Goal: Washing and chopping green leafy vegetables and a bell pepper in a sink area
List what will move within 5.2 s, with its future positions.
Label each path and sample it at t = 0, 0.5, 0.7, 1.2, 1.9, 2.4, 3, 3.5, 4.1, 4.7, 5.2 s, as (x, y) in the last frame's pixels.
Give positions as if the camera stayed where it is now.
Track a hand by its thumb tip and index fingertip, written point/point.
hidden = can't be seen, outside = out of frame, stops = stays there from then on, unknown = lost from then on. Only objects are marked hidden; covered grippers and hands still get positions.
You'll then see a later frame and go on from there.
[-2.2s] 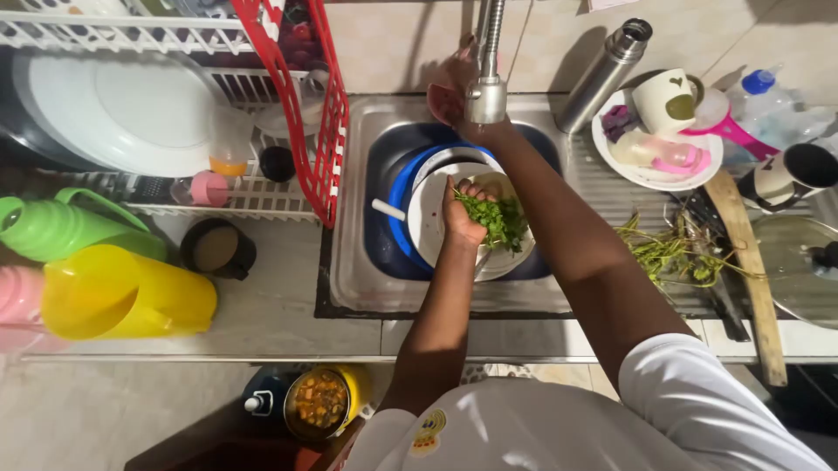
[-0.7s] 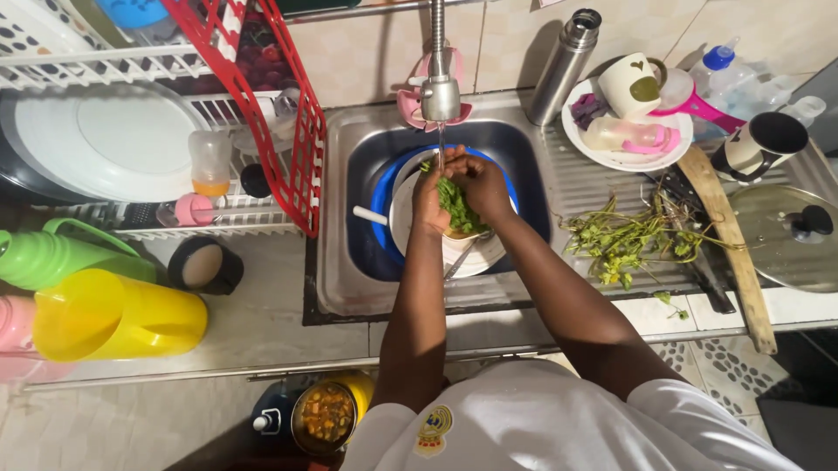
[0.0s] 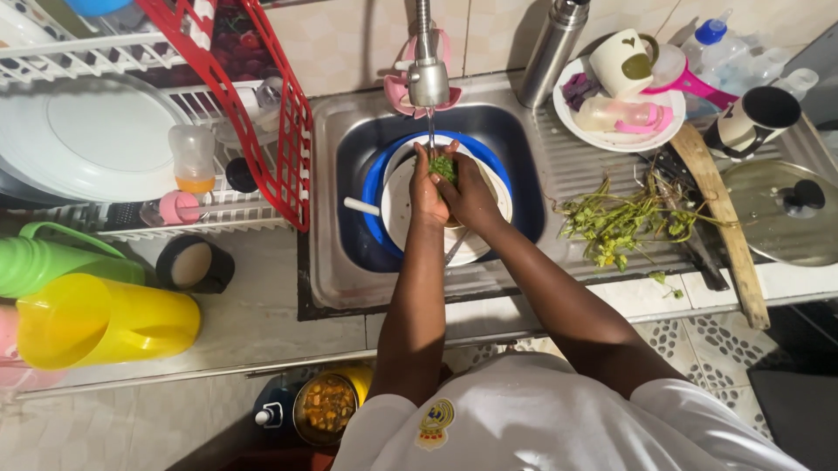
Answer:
bunch of green leafy herbs: (443, 167) (454, 194) (456, 195) (432, 172) (440, 171) (429, 186) (427, 192) (425, 192) (408, 192) (366, 197) (363, 226)
cream square bowl with pink trim: (482, 190) (482, 190) (482, 190) (482, 190) (482, 190) (461, 191) (506, 126) (498, 126) stops
small white deep plate: (469, 241) (469, 241) (469, 241) (469, 241) (469, 241) (469, 241) (469, 241) (469, 241) (458, 206) (416, 188) (418, 192)
metal spoon: (454, 249) (454, 249) (454, 249) (454, 249) (454, 249) (454, 249) (454, 249) (454, 245) (504, 165) (499, 220) (499, 220)
left hand: (415, 139)/(446, 145) (430, 147)/(449, 132) (437, 144)/(450, 152) (426, 140)/(436, 148) (441, 147)/(445, 148) (409, 138)/(415, 152) (416, 138)/(422, 153) (420, 142)/(422, 158) (409, 195)/(402, 195) (384, 194)/(374, 193) (382, 218)/(376, 224)
right hand: (430, 171)/(448, 151) (442, 169)/(437, 169) (441, 166)/(432, 172) (436, 173)/(435, 181) (446, 180)/(443, 183) (476, 191)/(486, 168) (531, 135)/(531, 130) (461, 202)/(462, 205) (507, 184)/(510, 169) (444, 195)/(448, 197) (451, 123)/(456, 127)

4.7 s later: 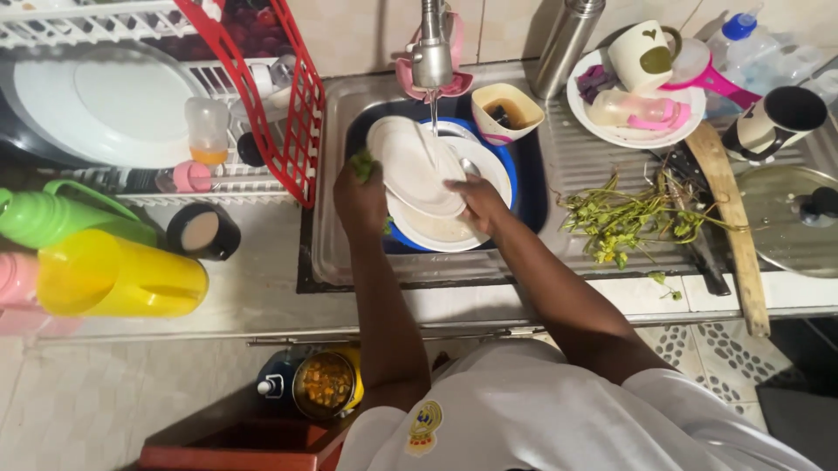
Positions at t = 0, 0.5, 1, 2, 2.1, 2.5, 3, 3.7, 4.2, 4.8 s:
bunch of green leafy herbs: (364, 170) (361, 200) (371, 205) (390, 175) (384, 188) (385, 179) (363, 179) (409, 211) (412, 208) (411, 219)
small white deep plate: (415, 166) (417, 170) (418, 182) (414, 149) (415, 164) (414, 154) (430, 175) (449, 200) (444, 191) (420, 172)
pink sponge: hidden hidden hidden (433, 141) (426, 180) (451, 147) (460, 157) (417, 152) (419, 155) (413, 164)
left hand: (382, 168)/(373, 167) (380, 193)/(374, 200) (382, 199)/(383, 214) (398, 177)/(394, 173) (395, 180)/(391, 177) (395, 171)/(393, 171) (386, 169)/(378, 175) (411, 176)/(402, 178) (414, 178)/(412, 181) (402, 187)/(394, 191)
right hand: (445, 176)/(450, 180) (458, 105)/(463, 109) (434, 74)/(433, 74) (434, 171)/(424, 154) (434, 190)/(423, 178) (442, 167)/(438, 152) (463, 170)/(453, 158) (414, 182)/(412, 168) (418, 151)/(419, 135) (416, 174)/(411, 151)

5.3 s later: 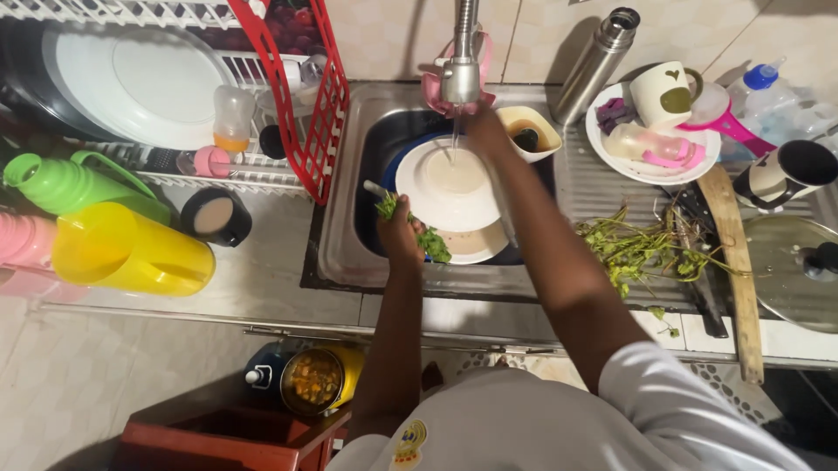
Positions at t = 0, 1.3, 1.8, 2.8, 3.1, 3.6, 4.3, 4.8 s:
bunch of green leafy herbs: (419, 233) (430, 232) (432, 239) (431, 233) (451, 221) (458, 217) (476, 189) (457, 168)
small white deep plate: (449, 183) (465, 167) (462, 178) (461, 167) (489, 128) (630, 184) (638, 232) (638, 232)
left hand: (403, 195)/(398, 201) (423, 178)/(433, 186) (432, 201)/(414, 204) (418, 190)/(418, 201) (443, 171)/(445, 173) (477, 154)/(463, 170) (476, 169)/(473, 144) (453, 141)/(461, 140)
right hand: (446, 120)/(458, 102) (473, 199)/(457, 192) (438, 194)/(442, 161) (492, 157)/(494, 156) (520, 127)/(521, 121) (669, 193)/(673, 191) (525, 188)/(515, 169) (454, 186)/(461, 155)

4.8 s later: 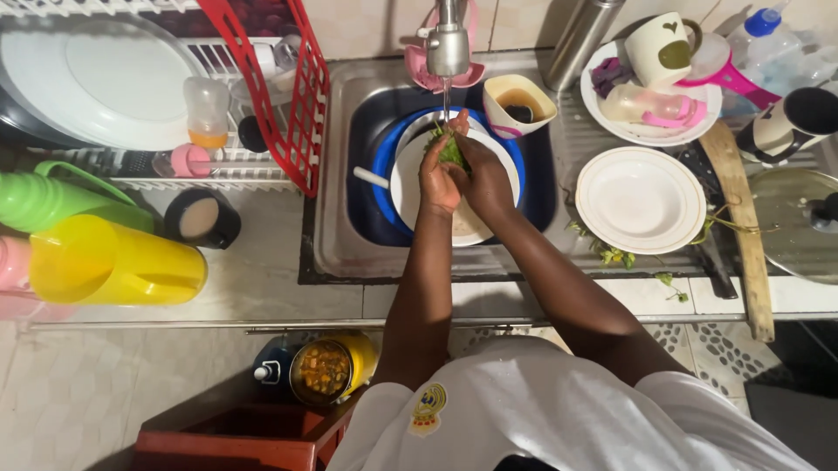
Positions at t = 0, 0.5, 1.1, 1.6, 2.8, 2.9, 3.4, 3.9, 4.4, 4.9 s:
bunch of green leafy herbs: (449, 149) (458, 179) (456, 174) (465, 175) (441, 162) (439, 158) (437, 132) (428, 137) (437, 129) (457, 158)
left hand: (443, 121)/(452, 119) (460, 142)/(455, 135) (460, 145)/(451, 144) (469, 151)/(464, 140) (420, 136)/(427, 128) (420, 139)/(423, 131) (431, 107)/(424, 109) (443, 122)/(445, 148) (458, 120)/(450, 140) (454, 105)/(456, 130)
right hand: (448, 168)/(452, 135) (443, 148)/(453, 161) (450, 140)/(443, 128) (448, 139)/(444, 136) (448, 161)/(443, 164) (451, 163)/(446, 169) (453, 126)/(445, 162) (465, 84)/(462, 108) (446, 21)/(439, 26) (468, 118)/(453, 139)

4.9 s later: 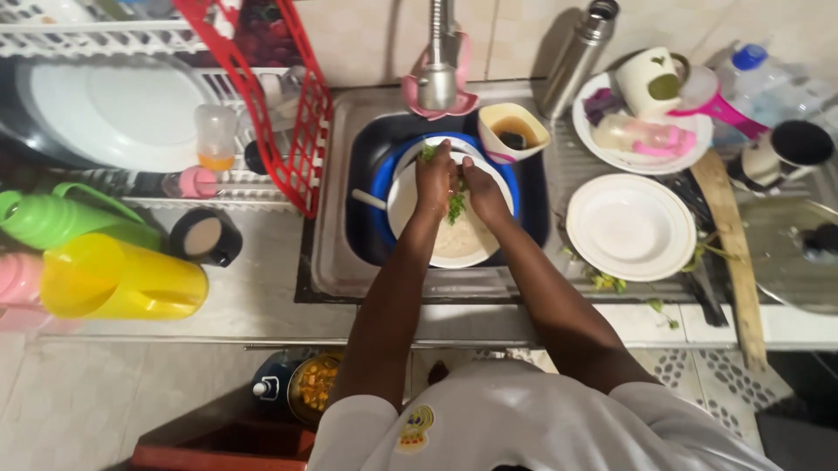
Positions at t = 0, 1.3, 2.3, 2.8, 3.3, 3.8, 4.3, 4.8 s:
bunch of green leafy herbs: (450, 190) (487, 193) (498, 204) (595, 192) (605, 137) (470, 168) (605, 195) (609, 223)
left hand: (448, 140)/(449, 163) (362, 181)/(430, 164) (426, 190)/(488, 191) (434, 200)/(438, 186) (437, 200)/(449, 198) (431, 201)/(439, 200) (440, 203)/(448, 201) (444, 204)/(452, 205)
right hand: (461, 152)/(447, 170) (479, 149)/(473, 162) (476, 193)/(474, 191) (565, 163)/(574, 188) (578, 95)/(602, 130) (462, 190)/(459, 179) (603, 214)/(613, 186) (622, 228)/(620, 208)

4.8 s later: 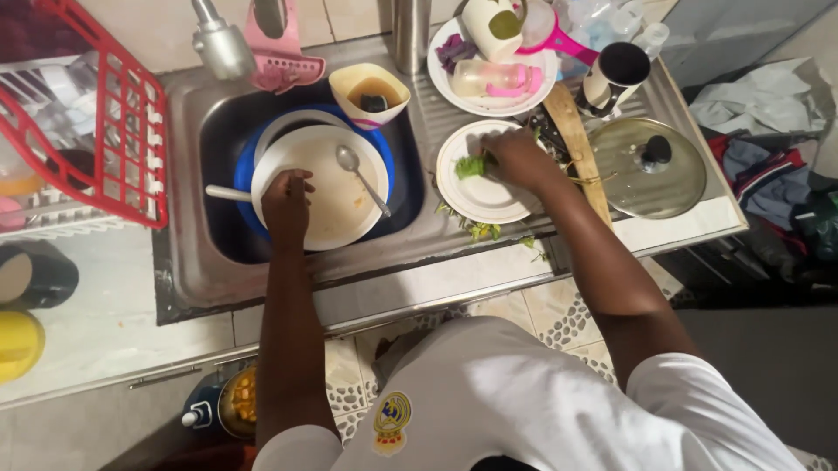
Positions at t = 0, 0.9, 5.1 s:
right hand: (487, 169)/(482, 149) (492, 144)/(491, 136) outside

